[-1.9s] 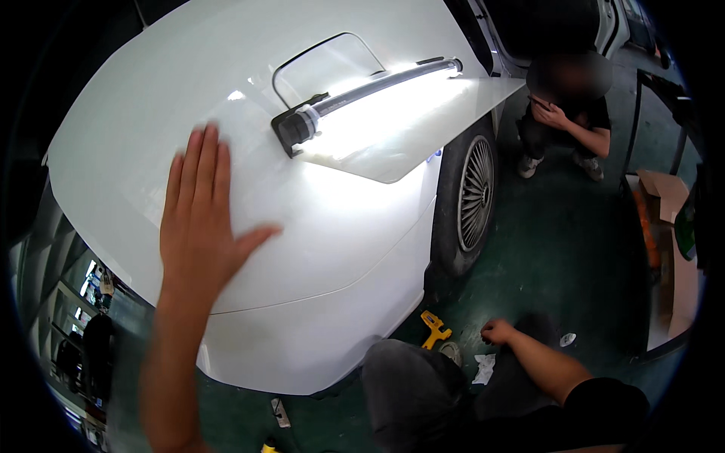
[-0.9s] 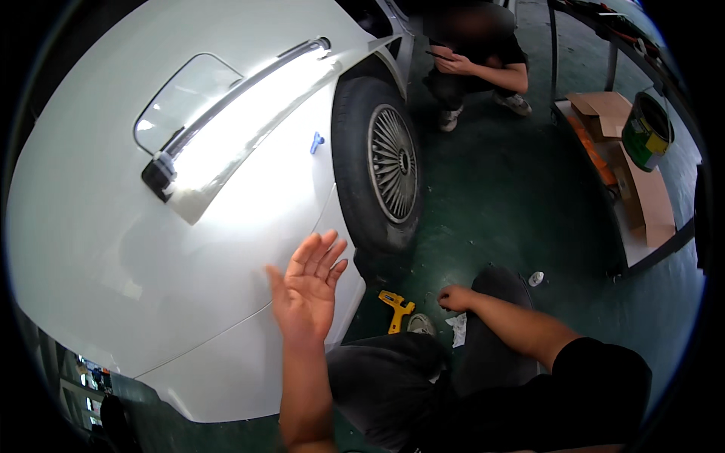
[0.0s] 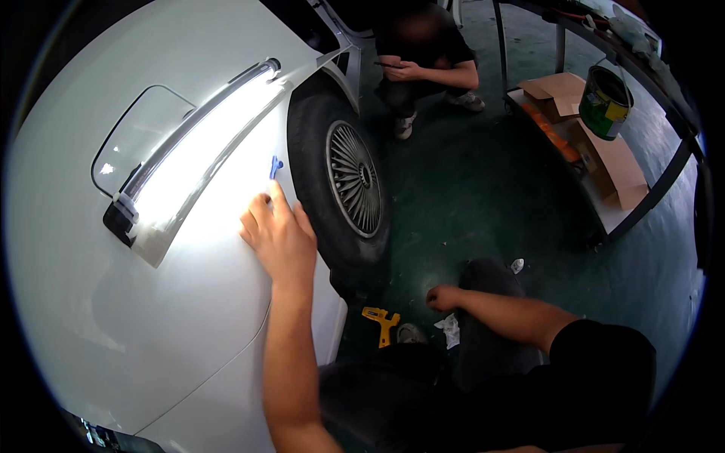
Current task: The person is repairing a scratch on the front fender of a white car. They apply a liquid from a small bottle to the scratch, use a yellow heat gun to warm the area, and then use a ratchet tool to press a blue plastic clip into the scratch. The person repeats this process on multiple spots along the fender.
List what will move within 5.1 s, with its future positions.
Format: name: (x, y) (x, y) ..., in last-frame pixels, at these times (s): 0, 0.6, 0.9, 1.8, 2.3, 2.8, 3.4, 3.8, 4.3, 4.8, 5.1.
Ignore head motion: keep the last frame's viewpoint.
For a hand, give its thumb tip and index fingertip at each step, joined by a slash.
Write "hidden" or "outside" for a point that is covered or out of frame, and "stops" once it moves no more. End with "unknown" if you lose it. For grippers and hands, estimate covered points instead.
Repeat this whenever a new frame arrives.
long chrome rod puller tool: hidden hidden hidden hidden hidden hidden (468, 307) (471, 305) (434, 273) (415, 220) (398, 192)
left hand: (294, 206)/(280, 188) (247, 187)/(239, 185) unknown
right hand: (428, 305)/(428, 302) (413, 302)/(415, 300) (557, 283)/(553, 279) (574, 292)/(571, 293) unknown

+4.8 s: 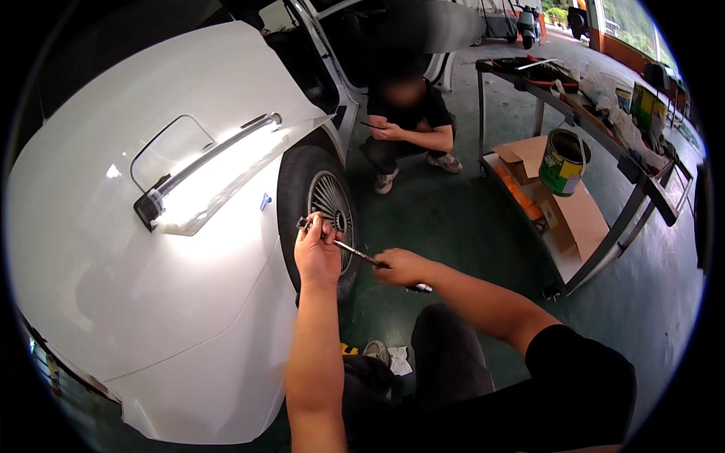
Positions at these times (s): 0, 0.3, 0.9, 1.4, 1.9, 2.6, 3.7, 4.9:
long chrome rod puller tool: (362, 256) (352, 234) (305, 195) (288, 205) (281, 200) (272, 199) (284, 201) (265, 205)
left hand: (317, 218)/(318, 216) (304, 203)/(306, 208) (289, 193)/(291, 181) (284, 194)/(297, 183) (278, 191)/(297, 182) (278, 191)/(292, 177) (281, 190)/(293, 180) (277, 192)/(287, 180)
right hand: (381, 274)/(381, 271) (398, 246)/(401, 247) (391, 181)/(400, 179) (393, 188)/(401, 191) (389, 171)/(399, 171) (387, 164)/(398, 160) (389, 179)/(395, 170) (306, 199)/(310, 189)

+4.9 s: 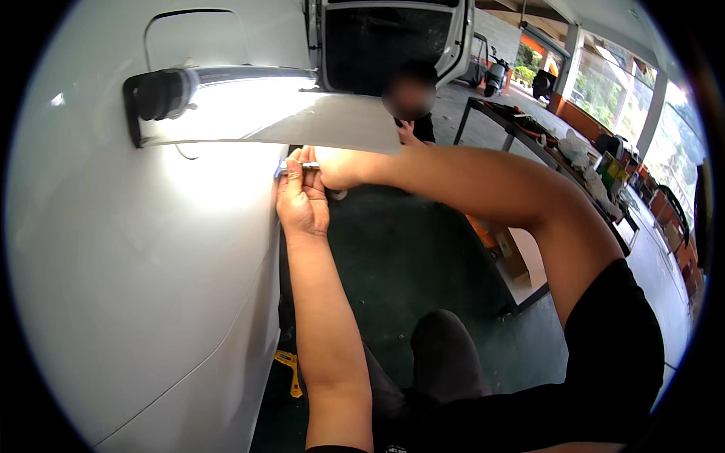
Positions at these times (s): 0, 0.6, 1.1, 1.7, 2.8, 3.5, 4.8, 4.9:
long chrome rod puller tool: (315, 166) (353, 170) (397, 180) (452, 226) (448, 289) (403, 299) (494, 291) (494, 291)
small blue plastic pull tab: (279, 170) (282, 169) (333, 180) (396, 195) (378, 286) (330, 314) (390, 323) (389, 322)
left hand: (286, 161)/(299, 151) (294, 162)/(300, 152) (337, 167)/(345, 158) (402, 192)/(408, 185) (383, 282)/(387, 278) (341, 307)/(338, 298) (395, 322)/(385, 311) (396, 322)/(387, 313)
right hand: (321, 179)/(322, 169) (365, 178)/(368, 167) (432, 199)/(431, 192) (477, 250)/(480, 244) (436, 338)/(436, 326) (407, 352)/(402, 342) (414, 326)/(405, 309) (407, 327)/(396, 310)

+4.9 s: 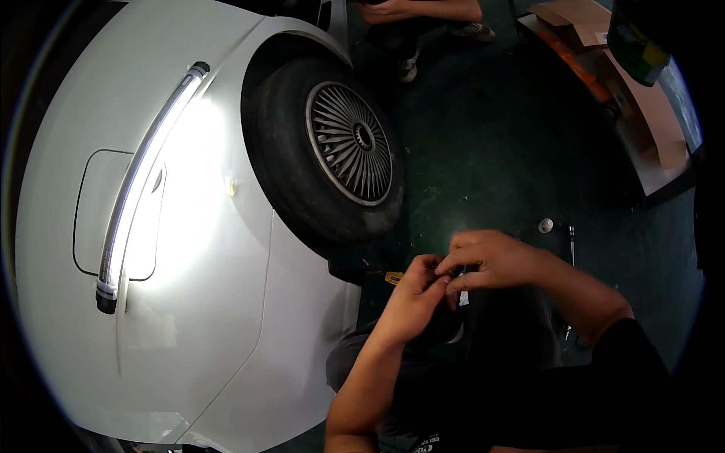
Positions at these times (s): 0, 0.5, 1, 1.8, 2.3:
small blue plastic pull tab: (444, 272) (435, 269) (430, 270) stops
left hand: (445, 278)/(442, 260) (434, 275)/(434, 259) (428, 271)/(425, 250) (420, 277)/(416, 256) (421, 278)/(415, 255)
right hand: (454, 289)/(442, 265) (442, 273)/(442, 268) (434, 259)/(436, 259) (435, 250)/(439, 253) (440, 243)/(442, 246)

